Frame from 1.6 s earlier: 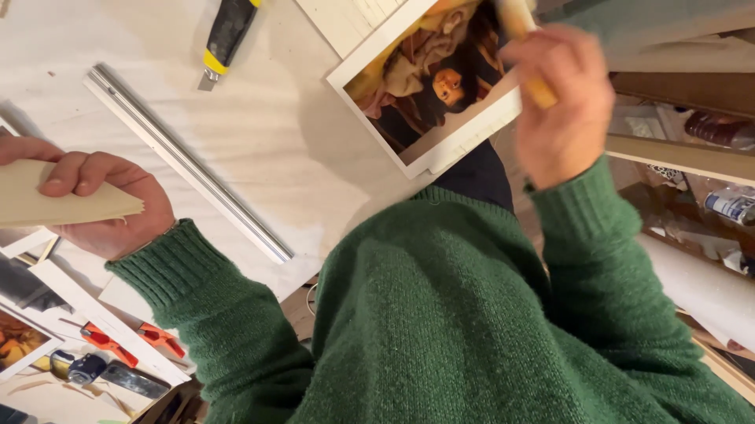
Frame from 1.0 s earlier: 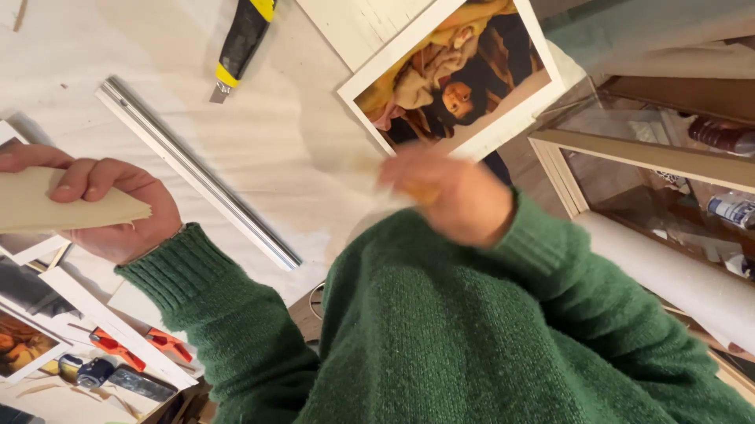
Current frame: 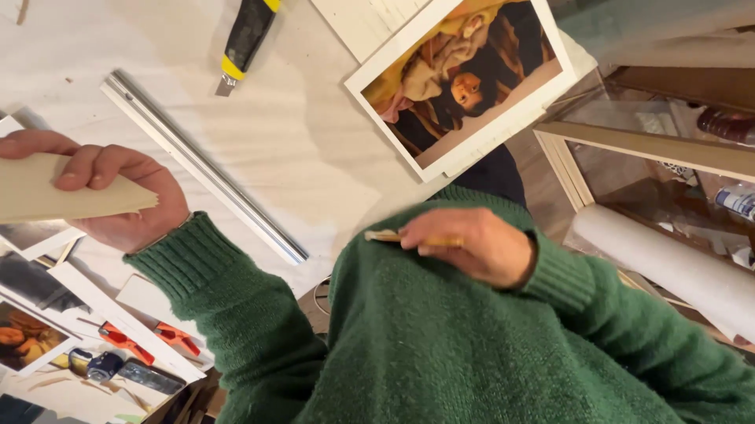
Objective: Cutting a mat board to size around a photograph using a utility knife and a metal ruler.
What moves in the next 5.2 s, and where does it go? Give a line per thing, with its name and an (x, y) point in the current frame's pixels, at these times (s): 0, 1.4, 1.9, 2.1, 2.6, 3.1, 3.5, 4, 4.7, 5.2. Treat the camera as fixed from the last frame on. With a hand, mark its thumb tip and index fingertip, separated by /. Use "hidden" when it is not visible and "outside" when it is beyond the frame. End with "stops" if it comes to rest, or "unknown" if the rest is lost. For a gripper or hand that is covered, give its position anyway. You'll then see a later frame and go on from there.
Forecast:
wooden-handled flat brush: (407, 238) (728, 44) (486, 136) (611, 54) (444, 153) (311, 218) stops
cream mat board: (45, 191) (65, 181) (71, 183) (71, 183) (75, 179) (189, 80) (393, 135) (393, 112) (400, 104) (402, 107)
left hand: (34, 180)/(36, 161) (55, 172)/(57, 159) (53, 169)/(58, 157) (61, 166)/(61, 158) (64, 164)/(59, 146) (175, 134)/(169, 120) (310, 166)/(311, 148) (333, 171)/(332, 153) (345, 169)/(336, 154) (325, 168)/(320, 160)
right hand: (425, 256)/(410, 244) (740, 87)/(727, 66) (507, 142)/(494, 133) (644, 128)/(662, 90) (449, 160)/(439, 149) (374, 199)/(349, 158) (497, 142)/(480, 128) (498, 121)/(497, 123) (521, 100)/(522, 107) (521, 106)/(525, 107)

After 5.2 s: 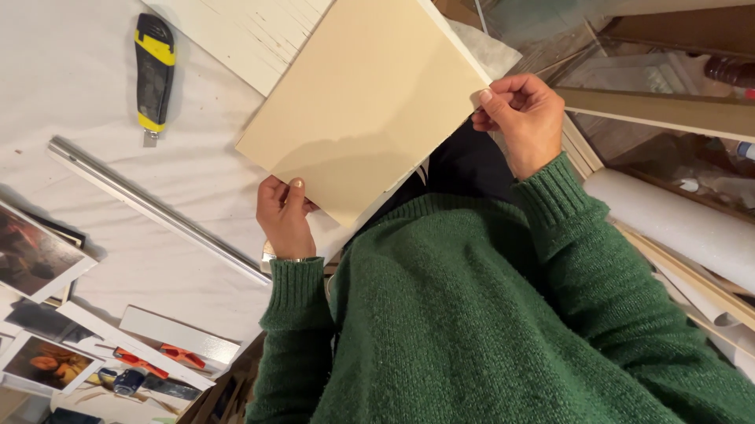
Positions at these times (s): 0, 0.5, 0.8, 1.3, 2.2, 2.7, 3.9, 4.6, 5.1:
cream mat board: (363, 108) (365, 108) (359, 116) (321, 178) (351, 132) (347, 133) (352, 135) stops
left hand: (297, 180)/(291, 173) (299, 180)/(295, 171) (302, 182)/(293, 171) (280, 242)/(271, 227) (300, 201)/(289, 191) stops
right hand: (485, 91)/(491, 91) (487, 83)/(491, 54) (474, 97)/(476, 74) (420, 176)/(418, 155) (458, 124)/(457, 102) (458, 130)/(454, 100) (469, 140)/(471, 112) stops

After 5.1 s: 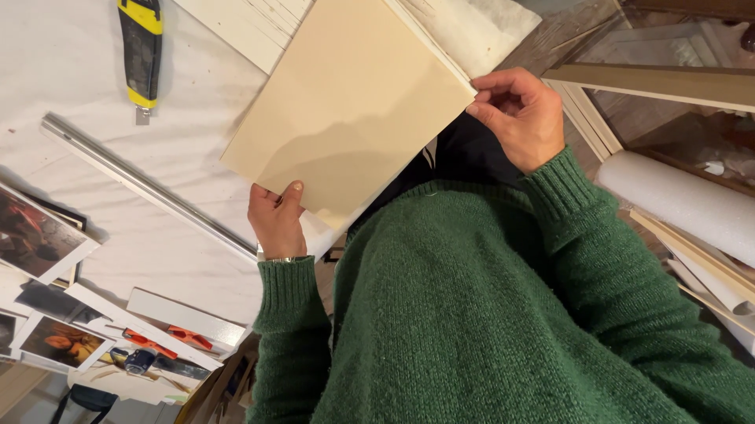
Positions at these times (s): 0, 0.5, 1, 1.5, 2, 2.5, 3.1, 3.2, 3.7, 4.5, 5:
cream mat board: (348, 112) (348, 114) (349, 115) (345, 116) (343, 116) (348, 109) (348, 103) (348, 103) (348, 103) (343, 99) (341, 98)
metal ruler: (153, 192) (153, 192) (153, 192) (153, 192) (153, 192) (153, 192) (153, 192) (158, 207) (157, 203) (144, 186) (144, 186)
left hand: (296, 183)/(283, 172) (297, 184)/(284, 173) (296, 185)/(284, 174) (295, 185)/(282, 174) (295, 185)/(282, 175) (288, 187)/(282, 180) (235, 209)/(212, 216) (214, 215)/(175, 223) (221, 197)/(196, 181) (223, 157)/(220, 134) (222, 158)/(221, 141)
right hand: (471, 110)/(477, 84) (472, 111)/(478, 87) (473, 107)/(479, 85) (474, 100)/(477, 84) (475, 96)/(475, 83) (478, 95)/(478, 79) (512, 85)/(518, 64) (517, 83)/(524, 63) (486, 75)/(483, 64) outside outside

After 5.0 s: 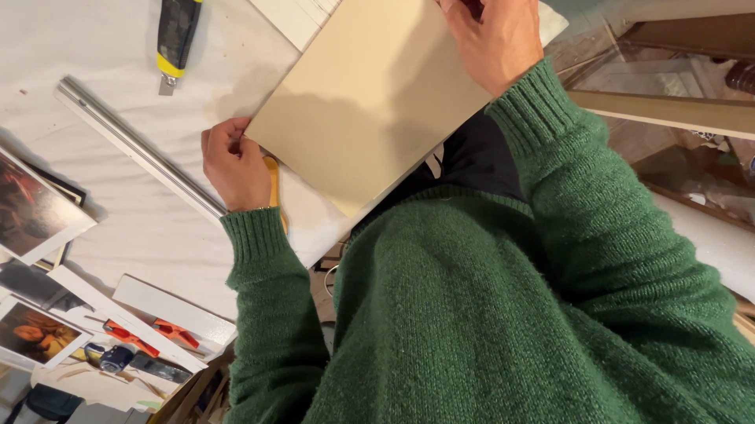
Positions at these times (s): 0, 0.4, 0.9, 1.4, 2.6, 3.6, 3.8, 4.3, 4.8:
metal ruler: (159, 165) (159, 165) (159, 165) (159, 165) (159, 165) (124, 191) (163, 121) (392, 82) (287, 98)
left hand: (244, 141)/(246, 124) (243, 123)/(251, 119) (255, 126)/(255, 122) (256, 127)/(256, 122) (256, 125)/(258, 122) (150, 204)/(146, 200) (185, 172)/(186, 156) (348, 146)/(346, 103) (356, 139)/(311, 129)
right hand: outside outside outside (554, 11)/(544, 14) (525, 86)/(522, 77) (547, 81)/(543, 74) (521, 102)/(516, 91) (453, 139)/(434, 121) (432, 190)/(417, 146)

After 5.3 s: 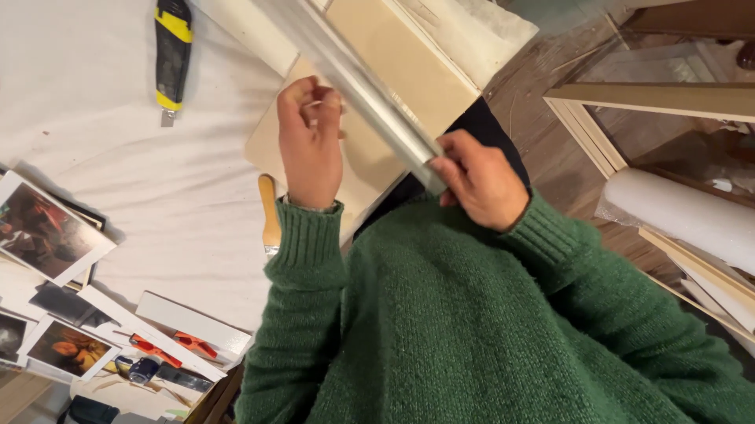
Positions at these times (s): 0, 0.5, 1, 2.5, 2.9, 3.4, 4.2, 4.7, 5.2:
wooden-handled flat brush: (270, 218) (270, 218) (270, 218) (243, 239) (203, 240) stops
metal ruler: (354, 82) (398, 62) stops
orange spring clamp: (196, 344) (196, 344) (196, 344) (196, 344) (196, 344) (166, 360) outside (369, 189) (495, 155)
short wide board strip, white with brown back: (195, 324) (195, 324) (195, 324) (195, 324) (195, 324) (183, 328) (177, 325) (139, 291) (139, 291)
left hand: (328, 98)/(327, 92) (364, 144)/(336, 100) (206, 102)/(153, 62) (254, 257)/(240, 258) (196, 324)/(188, 345) (188, 328)/(186, 331) (163, 359)/(155, 360) (299, 224)/(283, 202) (347, 99)/(328, 64)
right hand: (435, 162)/(437, 153) (464, 132)/(468, 117) (501, 106)/(494, 102) (506, 93)/(501, 90) (512, 91)/(508, 88) (506, 97)/(504, 92) (381, 205)/(373, 192) (355, 267)/(316, 208) (465, 175)/(458, 147)

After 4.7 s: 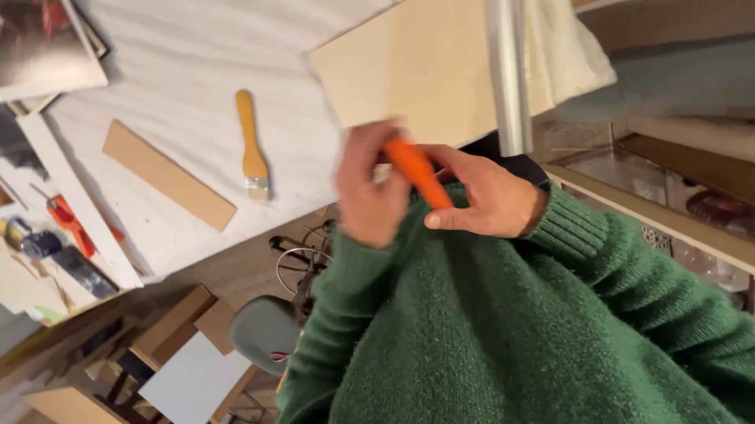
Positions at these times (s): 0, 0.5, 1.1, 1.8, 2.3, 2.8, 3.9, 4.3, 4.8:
metal ruler: (507, 59) (507, 59) (491, 60) (497, 29) (497, 32) (501, 30) (508, 31) stops
orange spring clamp: (419, 173) (559, 189) (567, 168) (574, 139) (572, 135) (576, 133) (544, 149) (538, 132) (539, 126)
left hand: (387, 161)/(393, 130) (470, 76)/(480, 35) (472, 62)/(505, 18) (483, 54)/(512, 32) (474, 56)/(523, 32) (477, 54)/(526, 28) (485, 52)/(533, 27) stops
right hand: (427, 223)/(414, 152) (529, 193)/(530, 168) (509, 167)/(533, 153) (532, 127)/(563, 119) (529, 124)/(565, 115) (532, 118)/(566, 113) (513, 162)/(530, 167) (525, 150)/(539, 151) (519, 144)/(541, 141)

